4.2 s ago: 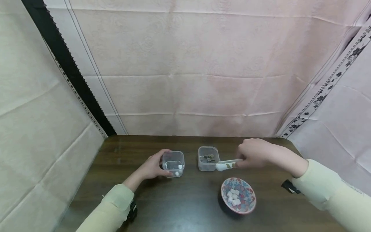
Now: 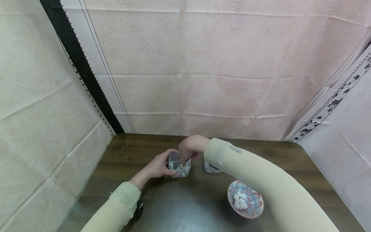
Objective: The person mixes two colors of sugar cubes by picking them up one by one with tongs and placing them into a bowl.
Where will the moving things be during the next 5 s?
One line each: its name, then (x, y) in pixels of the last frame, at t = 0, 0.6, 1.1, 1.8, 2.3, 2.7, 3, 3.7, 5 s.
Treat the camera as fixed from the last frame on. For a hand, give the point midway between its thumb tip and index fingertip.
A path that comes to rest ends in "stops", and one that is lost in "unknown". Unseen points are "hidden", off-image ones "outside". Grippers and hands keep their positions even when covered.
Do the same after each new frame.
small white tongs: (184, 167) (186, 166) (182, 161) (195, 153) (219, 157) (236, 164) (243, 175) (249, 188) (213, 161)
right hand: (185, 161) (183, 163) (187, 158) (209, 152) (234, 158) (251, 167) (258, 178) (262, 192) (225, 162)

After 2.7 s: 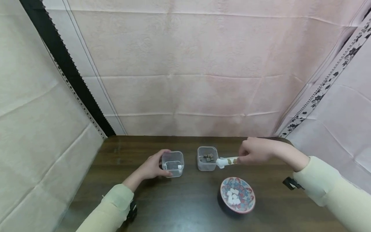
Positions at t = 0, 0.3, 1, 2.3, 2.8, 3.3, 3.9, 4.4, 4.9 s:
small white tongs: (227, 161) (235, 171) (241, 184) (205, 159) (185, 155) (177, 159) (178, 164) stops
right hand: (242, 163) (249, 173) (253, 187) (217, 159) (196, 153) (184, 155) (179, 158) stops

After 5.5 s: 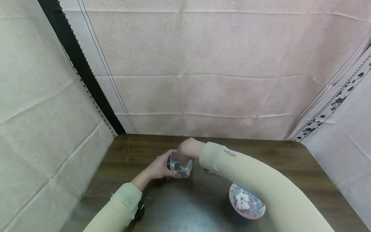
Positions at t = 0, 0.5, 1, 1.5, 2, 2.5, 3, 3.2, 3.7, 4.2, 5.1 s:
small white tongs: (186, 166) (181, 163) (185, 157) (196, 156) (215, 160) (236, 168) (250, 184) (252, 190) (254, 192) (248, 182) (201, 157)
right hand: (184, 162) (185, 159) (194, 155) (208, 155) (229, 159) (251, 171) (264, 188) (267, 192) (269, 196) (262, 185) (213, 157)

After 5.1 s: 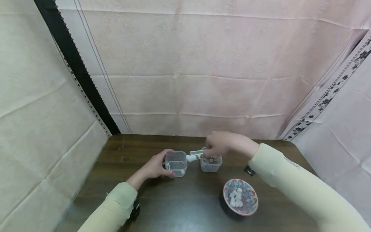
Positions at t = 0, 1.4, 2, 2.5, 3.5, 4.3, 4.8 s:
small white tongs: (196, 155) (182, 167) (179, 161) (190, 158) (233, 169) (241, 191) (241, 179)
left hand: (174, 162) (174, 162) (174, 162) (174, 162) (174, 162) (173, 162) (176, 155)
right hand: (208, 155) (180, 162) (186, 158) (201, 156) (247, 172) (252, 196) (254, 185)

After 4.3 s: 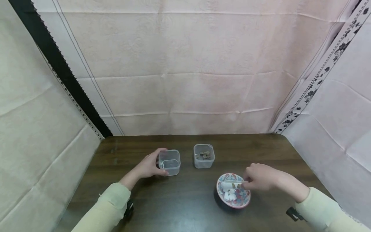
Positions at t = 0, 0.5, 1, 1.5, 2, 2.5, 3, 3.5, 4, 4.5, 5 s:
small white tongs: (233, 184) (232, 173) (223, 155) (214, 150) (209, 150) (207, 151) (204, 151) stops
left hand: (167, 161) (168, 154) (192, 150) (199, 152) stops
right hand: (244, 189) (245, 178) (235, 160) (223, 154) (218, 152) (213, 149) (209, 148) stops

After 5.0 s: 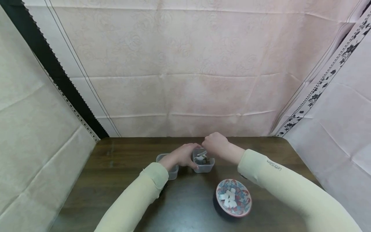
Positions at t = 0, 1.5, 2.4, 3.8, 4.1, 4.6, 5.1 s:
small white tongs: (203, 156) (235, 173) (238, 183) (204, 155) (203, 156) stops
right hand: (207, 153) (247, 173) (248, 185) (211, 154) (209, 155) stops

